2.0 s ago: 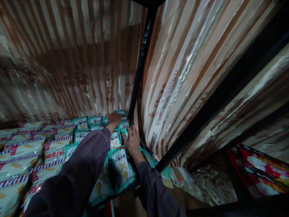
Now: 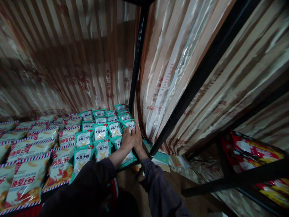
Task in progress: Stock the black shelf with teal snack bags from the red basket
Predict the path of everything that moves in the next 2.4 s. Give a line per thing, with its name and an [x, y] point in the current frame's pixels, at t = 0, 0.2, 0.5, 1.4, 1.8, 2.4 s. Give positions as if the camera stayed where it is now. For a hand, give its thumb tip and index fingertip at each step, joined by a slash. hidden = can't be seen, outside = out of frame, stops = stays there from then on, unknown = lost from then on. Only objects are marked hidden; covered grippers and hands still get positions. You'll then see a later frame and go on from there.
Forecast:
teal snack bag: [125, 153] [125, 153] [125, 153] [125, 153] [125, 153] [121, 148]
right hand: [134, 130]/[134, 125] [133, 130]/[133, 125] [134, 132]/[134, 126] [95, 207]/[94, 189] [118, 167]/[119, 154] [127, 150]/[127, 143]

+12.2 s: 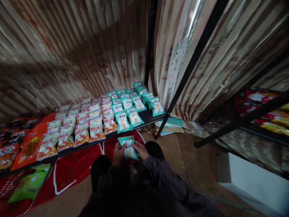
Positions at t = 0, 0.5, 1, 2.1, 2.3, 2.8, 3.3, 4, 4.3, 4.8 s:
teal snack bag: [129, 148] [131, 138] [129, 136] [123, 124] [123, 123] [124, 123] [127, 123] [133, 120] [136, 120] [130, 128]
left hand: [128, 142]/[125, 142] [127, 132]/[124, 131] [124, 126]/[122, 128] [121, 123]/[121, 122] [121, 121]/[122, 122] [123, 121]/[123, 122] [125, 121]/[125, 122] [130, 121]/[124, 117] [131, 123]/[128, 117] [127, 119]/[128, 118]
right hand: [132, 143]/[130, 142] [134, 127]/[133, 126] [133, 121]/[133, 125] [133, 121]/[131, 121] [132, 126]/[132, 125] [132, 128]/[132, 126] unknown

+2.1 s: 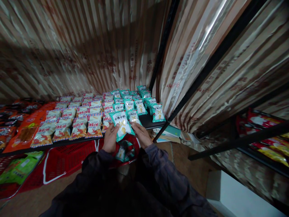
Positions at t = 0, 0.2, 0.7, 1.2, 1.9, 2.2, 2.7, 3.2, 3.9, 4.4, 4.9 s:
teal snack bag: [121, 125] [122, 124] [123, 124] [126, 125] [132, 123] [135, 123] [129, 131] [132, 137] [130, 136] [127, 130] [127, 129]
left hand: [120, 124]/[120, 123] [121, 122]/[121, 123] [123, 122]/[122, 123] [124, 123]/[123, 123] [129, 123]/[124, 118] [130, 125]/[128, 118] [127, 121]/[127, 120] [131, 128]/[132, 129] [126, 124]/[128, 126] [123, 119]/[122, 121] [123, 117]/[125, 119]
right hand: [132, 124]/[130, 123] [130, 129]/[130, 128] [130, 131]/[130, 128] unknown

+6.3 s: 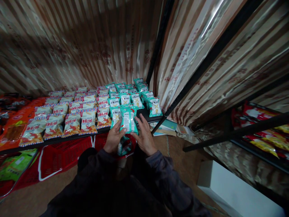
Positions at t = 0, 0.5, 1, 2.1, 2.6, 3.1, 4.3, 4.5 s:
teal snack bag: [128, 120] [129, 120] [131, 121] [137, 123] [141, 124] [146, 126] [143, 108] [142, 108]
left hand: [128, 128]/[123, 119] [130, 132]/[124, 119] [132, 134]/[126, 121] [137, 139]/[136, 125] [137, 129]/[138, 126] [147, 132]/[141, 125] [147, 113]/[138, 108] [147, 113]/[138, 107]
right hand: [133, 132]/[135, 117] [134, 133]/[133, 119] [135, 132]/[137, 117] [140, 132]/[138, 122] [148, 129]/[144, 124] [153, 131]/[150, 127] [148, 113]/[148, 107] [149, 113]/[147, 107]

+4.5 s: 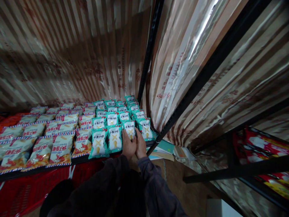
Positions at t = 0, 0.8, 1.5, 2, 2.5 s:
left hand: [134, 137]/[124, 129] [132, 139]/[126, 132] [131, 129]/[123, 125] [130, 125]/[122, 121] [129, 122]/[122, 119]
right hand: [136, 138]/[135, 129] [132, 137]/[133, 129] [130, 137]/[132, 128] [130, 133]/[134, 123] [132, 126]/[135, 120]

